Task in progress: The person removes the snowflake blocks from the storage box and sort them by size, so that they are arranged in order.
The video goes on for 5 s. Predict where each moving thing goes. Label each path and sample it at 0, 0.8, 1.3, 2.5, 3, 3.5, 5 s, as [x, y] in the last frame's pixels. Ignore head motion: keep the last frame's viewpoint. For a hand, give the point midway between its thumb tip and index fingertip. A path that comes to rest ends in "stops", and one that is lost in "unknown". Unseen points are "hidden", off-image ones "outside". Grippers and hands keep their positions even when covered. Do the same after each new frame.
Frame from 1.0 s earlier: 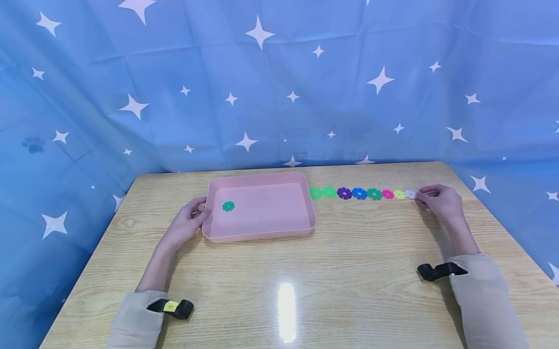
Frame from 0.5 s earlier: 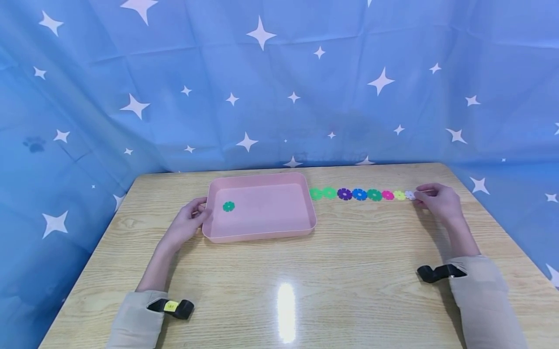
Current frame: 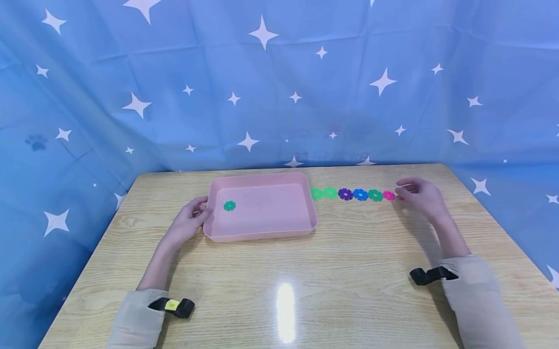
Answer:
green snowflake block: [230, 206] [230, 206] [230, 206] [230, 206] [230, 206] [230, 205] [265, 187]
right hand: [404, 187] [354, 188] [327, 192] [254, 206] [239, 203] [236, 206] [273, 188]

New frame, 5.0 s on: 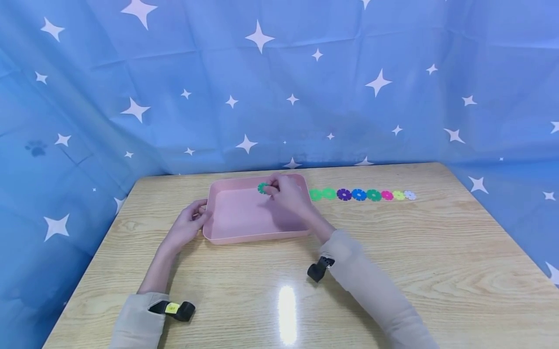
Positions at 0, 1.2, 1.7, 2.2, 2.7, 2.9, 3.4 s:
green snowflake block: [264, 188] [375, 172] [404, 180] [415, 180] [426, 192] [425, 194] [421, 195]
right hand: [272, 189] [384, 173] [415, 181] [425, 181] [437, 191] [437, 194] [434, 195]

